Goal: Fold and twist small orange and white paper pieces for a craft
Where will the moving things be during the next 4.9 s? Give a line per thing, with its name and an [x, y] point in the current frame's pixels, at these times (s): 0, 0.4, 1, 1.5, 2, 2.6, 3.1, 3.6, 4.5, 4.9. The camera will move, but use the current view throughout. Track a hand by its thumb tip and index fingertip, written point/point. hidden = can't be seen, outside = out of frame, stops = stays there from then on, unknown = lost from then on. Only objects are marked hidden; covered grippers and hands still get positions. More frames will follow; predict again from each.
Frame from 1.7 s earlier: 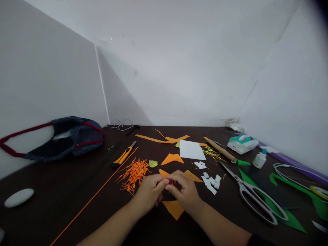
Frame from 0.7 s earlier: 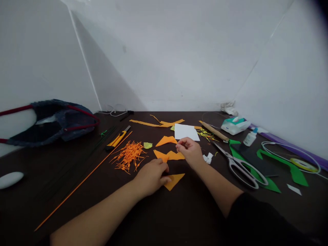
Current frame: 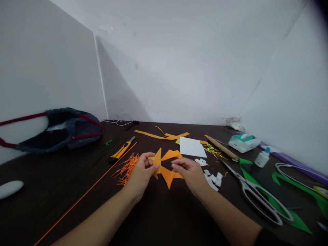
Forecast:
thin orange paper stick with white tip: [175, 164] [161, 168] [162, 172] [162, 172] [164, 170] stops
left hand: [160, 165]/[156, 156] [158, 162]/[156, 167] [161, 168]/[159, 171] [164, 172]/[163, 169] [163, 170]/[163, 166] [165, 170]/[164, 167] [164, 169]/[164, 168] [164, 169]/[164, 171] [165, 171]/[167, 172] [163, 169]/[165, 171]
right hand: [174, 165]/[173, 163] [163, 173]/[162, 174] [164, 174]/[164, 172] [163, 174]/[165, 174] [167, 169]/[165, 166] [166, 172]/[166, 171] [166, 171]/[165, 172] [166, 171]/[164, 171] [169, 170]/[167, 172] [167, 170]/[164, 171]

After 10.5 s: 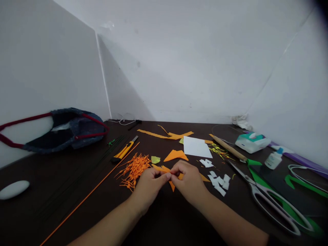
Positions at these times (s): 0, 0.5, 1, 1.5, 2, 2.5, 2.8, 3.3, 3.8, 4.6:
orange paper triangle: [163, 171] [161, 167] [164, 169] [166, 175] [169, 175] [168, 177] stops
left hand: [171, 174]/[172, 179] [167, 169]/[170, 176] [169, 173]/[172, 174] [169, 174]/[171, 183] [170, 177]/[170, 182] [169, 178]/[170, 183] [168, 176]/[171, 183] [169, 179]/[169, 185] [169, 176]/[171, 183] [168, 178]/[168, 183]
right hand: [173, 175]/[173, 177] [173, 173]/[168, 173] [175, 171]/[170, 171] [170, 178]/[167, 180] [173, 176]/[170, 177] [172, 177]/[170, 178] [173, 179]/[167, 183] [172, 179]/[167, 183] [173, 177]/[168, 180] [173, 178]/[167, 179]

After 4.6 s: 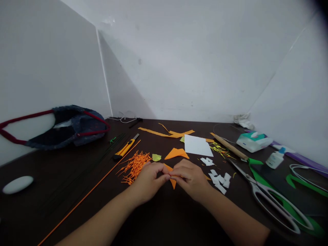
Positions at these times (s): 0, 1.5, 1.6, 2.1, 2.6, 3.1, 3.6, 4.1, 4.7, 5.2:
orange paper triangle: [170, 176] [163, 190] [161, 191] [169, 177] [169, 174] [171, 172] [158, 190] [170, 172] [168, 169] [171, 172]
thin orange paper stick with white tip: hidden [176, 176] [175, 175] hidden hidden hidden hidden hidden [176, 168] hidden
left hand: [169, 176]/[169, 180] [169, 178]/[169, 182] [168, 179]/[169, 182] [170, 180]/[168, 182] [169, 173]/[169, 175] [165, 172]/[171, 176] [171, 172]/[169, 176] [169, 172]/[169, 176] [168, 171]/[169, 174] [172, 173]/[170, 176]
right hand: [174, 175]/[168, 177] [174, 177]/[169, 178] [173, 177]/[169, 178] [173, 178]/[171, 178] [173, 173]/[172, 175] [174, 172]/[176, 175] [171, 177]/[168, 168] [174, 170]/[174, 172] [180, 165]/[178, 167] [174, 171]/[173, 170]

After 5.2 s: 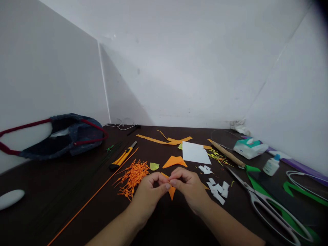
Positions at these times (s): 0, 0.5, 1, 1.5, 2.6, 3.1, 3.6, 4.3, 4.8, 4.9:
orange paper triangle: [168, 182] [166, 180] [162, 199] [168, 182] [167, 204] [167, 184] [164, 202] [170, 187] [165, 204] [165, 204]
left hand: [170, 184]/[167, 187] [166, 182]/[166, 181] [169, 182]/[172, 194] [168, 186]/[164, 190] [169, 183]/[170, 191] [165, 186]/[164, 189] [169, 186]/[166, 191] [173, 189]/[169, 195] [174, 186]/[173, 198] [175, 186]/[173, 198]
right hand: [171, 182]/[170, 181] [170, 179]/[170, 179] [170, 182]/[170, 182] [170, 183]/[169, 182] [171, 181]/[172, 181] [169, 183]/[169, 184] [172, 178]/[165, 177] [169, 177]/[174, 183] [178, 178]/[170, 179] [174, 183]/[172, 184]

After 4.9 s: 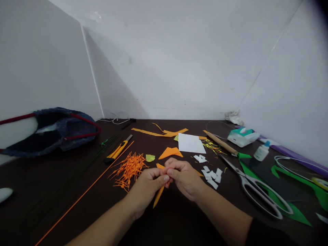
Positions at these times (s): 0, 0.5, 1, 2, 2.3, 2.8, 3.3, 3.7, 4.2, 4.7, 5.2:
orange paper triangle: [160, 193] [160, 189] [163, 189] [162, 186] [165, 186] [166, 186] [168, 173] [170, 175] [172, 177] [169, 175] [169, 175]
left hand: [169, 175]/[168, 187] [170, 178]/[168, 189] [170, 176]/[169, 189] [167, 176]/[170, 187] [168, 177]/[170, 188] [169, 178]/[173, 188] [169, 177]/[174, 187] [171, 180]/[176, 191] [171, 182]/[175, 192] [170, 182]/[175, 192] [169, 182]/[162, 185]
right hand: [169, 172]/[166, 173] [167, 166]/[171, 170] [164, 168]/[170, 174] [165, 167]/[165, 172] [165, 166]/[172, 171] [167, 166]/[171, 173] [171, 167]/[168, 167] [171, 170]/[174, 171] [170, 165]/[175, 171] [170, 168]/[173, 173] [169, 165]/[172, 170]

